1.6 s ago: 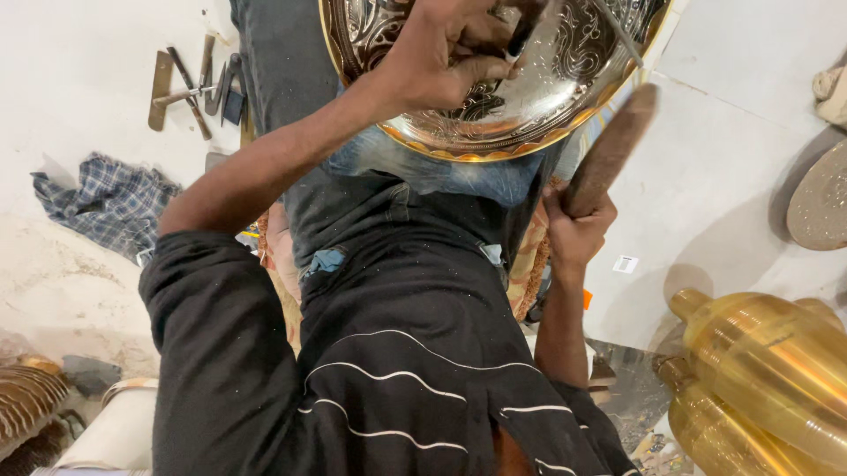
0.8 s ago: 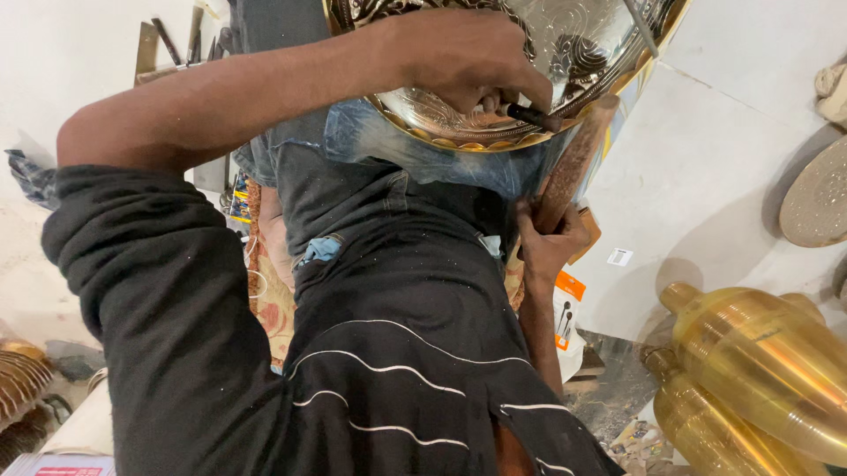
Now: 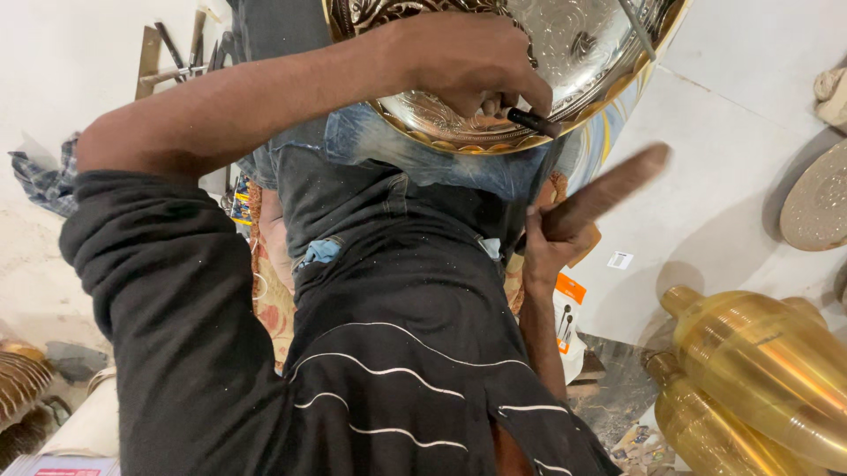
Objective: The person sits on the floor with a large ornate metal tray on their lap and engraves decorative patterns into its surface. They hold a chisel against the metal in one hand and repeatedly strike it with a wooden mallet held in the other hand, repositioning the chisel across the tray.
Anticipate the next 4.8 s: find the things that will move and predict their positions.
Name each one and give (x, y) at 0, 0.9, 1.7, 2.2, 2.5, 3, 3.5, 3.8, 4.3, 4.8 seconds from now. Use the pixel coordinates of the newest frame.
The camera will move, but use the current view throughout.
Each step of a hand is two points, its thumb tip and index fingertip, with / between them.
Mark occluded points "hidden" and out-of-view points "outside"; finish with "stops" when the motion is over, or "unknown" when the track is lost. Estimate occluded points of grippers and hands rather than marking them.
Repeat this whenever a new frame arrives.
wooden stick mallet: (603, 193) (584, 179) (615, 202) (568, 166) (589, 175) (592, 176) (568, 169) (627, 208) (610, 184) (572, 161)
left hand: (489, 110)/(551, 115) (490, 110)/(547, 112) (494, 104)/(545, 105) (491, 103)/(554, 106) (493, 100)/(549, 109) (490, 104)/(541, 106) (495, 105)/(543, 106) (488, 101)/(542, 105) (498, 98)/(548, 103) (503, 96)/(557, 101)
right hand: (534, 206)/(545, 207) (535, 208)/(550, 216) (547, 207)/(561, 211) (544, 201)/(554, 207) (543, 205)/(560, 212) (545, 202)/(557, 207) (541, 204)/(549, 206) (552, 198)/(563, 202) (553, 199)/(563, 209) (549, 192)/(558, 196)

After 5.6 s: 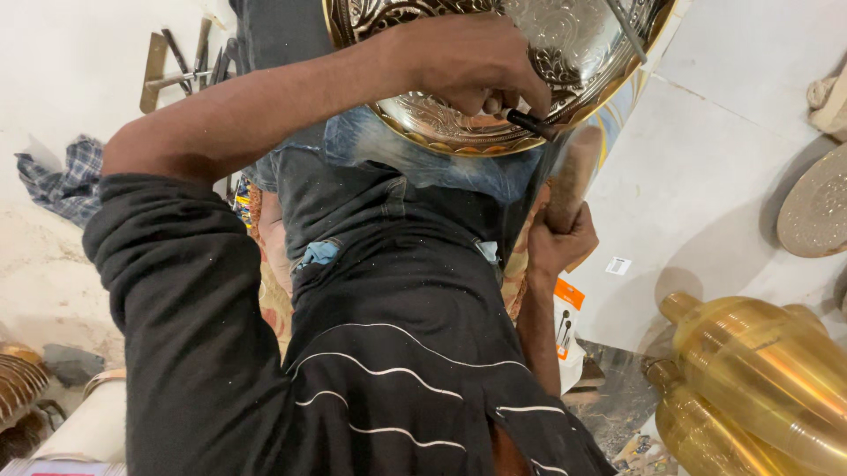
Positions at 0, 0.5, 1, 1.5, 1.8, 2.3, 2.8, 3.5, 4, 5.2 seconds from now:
wooden stick mallet: (573, 178) (565, 172) (562, 172) (561, 171) (580, 182) (601, 201) (601, 197) (596, 206) (614, 176) (641, 220)
black metal chisel: (520, 119) (518, 118) (517, 119) (516, 118) (519, 118) (519, 116) (518, 116) (542, 70) (543, 124) (527, 138)
left hand: (490, 111)/(537, 113) (490, 107)/(539, 109) (491, 104)/(540, 110) (492, 103)/(541, 110) (495, 102)/(538, 107) (495, 104)/(543, 114) (492, 97)/(540, 108) (515, 92)/(546, 57) (507, 105)/(560, 113) (489, 123)/(549, 127)
right hand: (544, 210)/(555, 220) (542, 209)/(550, 209) (540, 208)/(551, 214) (549, 201)/(554, 208) (548, 200)/(553, 215) (544, 195)/(554, 206) (546, 197)/(556, 204) (510, 216)/(527, 219) (528, 219)/(549, 215) (535, 214)/(555, 215)

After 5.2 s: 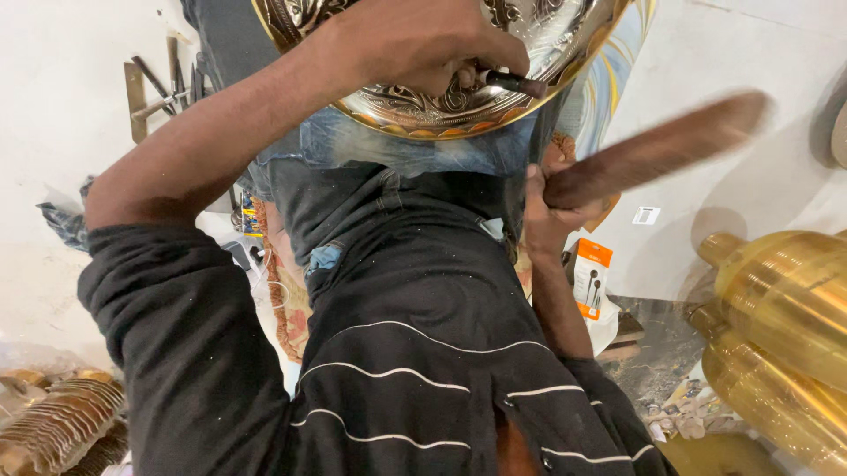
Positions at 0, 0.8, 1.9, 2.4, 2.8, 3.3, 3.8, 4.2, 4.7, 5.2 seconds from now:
wooden stick mallet: (652, 152) (611, 100) (564, 72) (580, 78) (569, 59) (615, 55) (614, 76) (588, 114) (575, 131) (599, 176)
black metal chisel: (504, 81) (496, 86) (494, 78) (496, 79) (493, 72) (495, 69) (516, 8) (512, 86) (504, 99) (505, 99)
left hand: (460, 72)/(526, 63) (459, 76)/(519, 70) (457, 77)/(510, 64) (459, 75)/(518, 63) (456, 68)/(517, 56) (450, 69)/(515, 54) (472, 43)/outside (475, 81)/(536, 71) (470, 82)/(516, 99) (464, 84)/(510, 99)
right hand: (534, 165)/(557, 162) (526, 166)/(543, 169) (532, 159)/(554, 155) (526, 160)/(549, 160) (535, 159)/(554, 147) (540, 154)/(558, 154) (526, 161)/(549, 148) (518, 178)/(536, 171) (529, 169)/(547, 166) (545, 167)/(558, 171)

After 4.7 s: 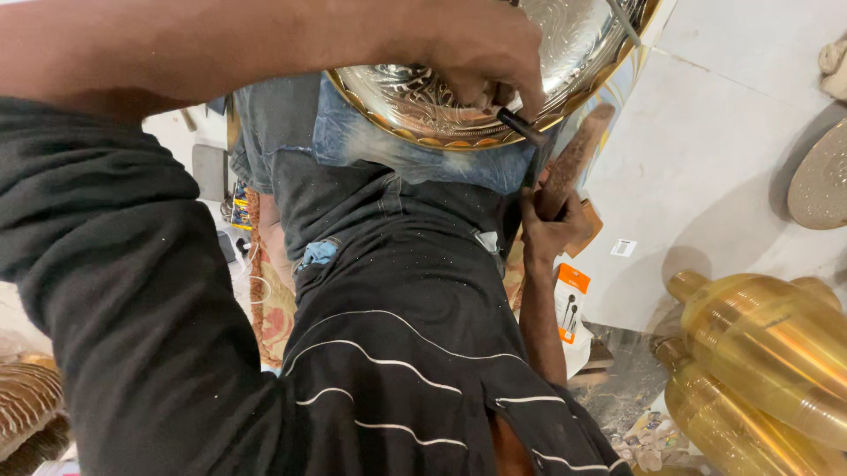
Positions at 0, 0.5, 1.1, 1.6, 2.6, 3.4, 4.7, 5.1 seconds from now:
wooden stick mallet: (572, 161) (590, 205) (596, 185) (570, 180) (596, 202) (563, 173) (589, 193) (595, 194)
black metal chisel: (513, 122) (514, 122) (517, 120) (518, 120) (518, 124) (518, 123) (528, 124) (530, 121)
left hand: (483, 103)/(525, 124) (479, 104)/(519, 123) (486, 102)/(526, 125) (487, 102)/(529, 124) (489, 112)/(526, 128) (489, 107)/(528, 129) (499, 103)/(538, 124) (501, 104)/(542, 124)
right hand: (525, 191)/(542, 190) (541, 191)/(552, 196) (543, 178)/(552, 186) (542, 180)/(552, 181) (545, 183)/(554, 187) (541, 186)/(555, 192) (546, 184)/(557, 190) (556, 180)/(571, 181)

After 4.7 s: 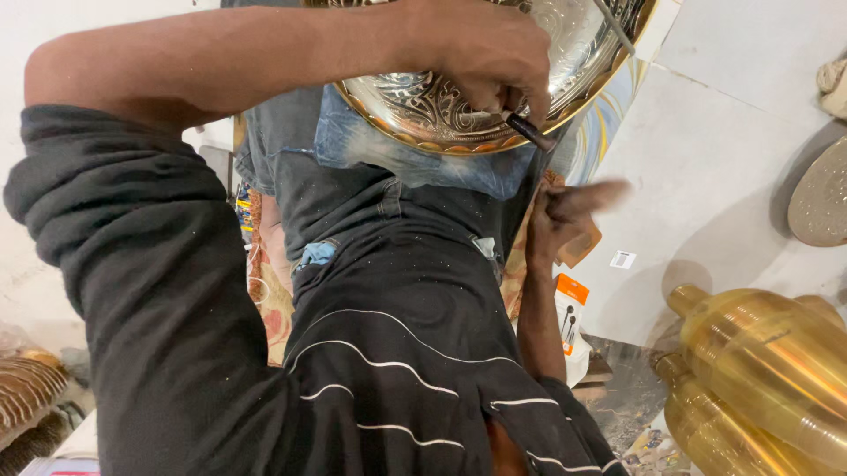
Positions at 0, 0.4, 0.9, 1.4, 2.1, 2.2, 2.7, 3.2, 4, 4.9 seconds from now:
wooden stick mallet: (585, 200) (591, 200) (583, 182) (568, 173) (609, 204) (580, 177) (598, 177) (629, 211) (582, 164) (601, 146)
black metal chisel: (523, 127) (525, 123) (527, 122) (528, 122) (528, 119) (530, 119) (533, 115) (535, 112) (542, 105) (542, 103)
left hand: (495, 106)/(533, 127) (496, 107)/(536, 126) (495, 105)/(538, 127) (496, 106)/(541, 126) (501, 107)/(543, 124) (499, 104)/(540, 122) (503, 105)/(542, 118) (505, 99)/(543, 107) (505, 91)/(551, 94) (503, 94)/(557, 86)
right hand: (542, 190)/(553, 196) (552, 186)/(567, 187) (548, 188)/(555, 194) (548, 193)/(559, 193) (554, 188)/(570, 190) (555, 190)/(576, 190) (567, 186)/(588, 188) (559, 181)/(566, 188) (552, 189)/(564, 207) (520, 203)/(543, 193)

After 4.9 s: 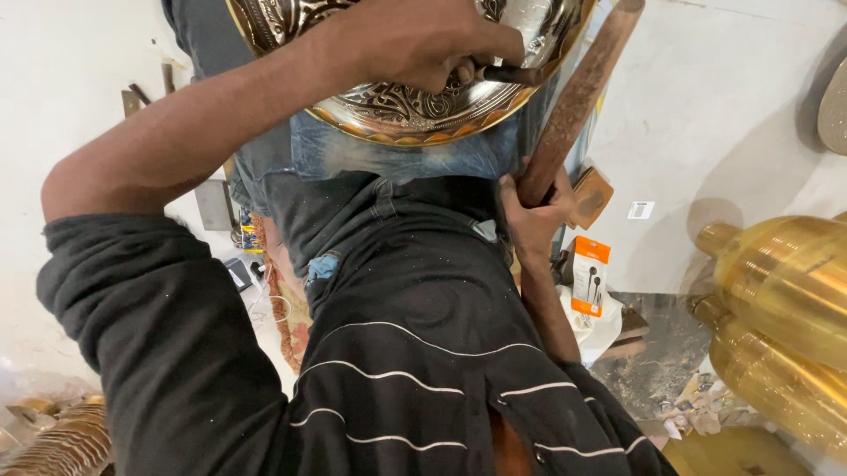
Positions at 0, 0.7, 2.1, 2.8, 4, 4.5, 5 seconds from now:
wooden stick mallet: (578, 103) (589, 78) (579, 64) (639, 77) (605, 92) (574, 70) (565, 64)
black metal chisel: (502, 74) (498, 73) (497, 70) (498, 67) (511, 54) (501, 66) (499, 65)
left hand: (460, 73)/(512, 53) (453, 69)/(519, 54) (456, 66)/(518, 55) (460, 60)/(521, 51) (463, 62)/(516, 35) (465, 62)/(515, 52) (464, 61)/(519, 50)
right hand: (505, 179)/(527, 163) (537, 155)/(560, 156) (532, 152)/(553, 151) (531, 149)/(551, 139) (510, 168)/(532, 153) (514, 162)/(534, 153) (529, 147)/(547, 144)

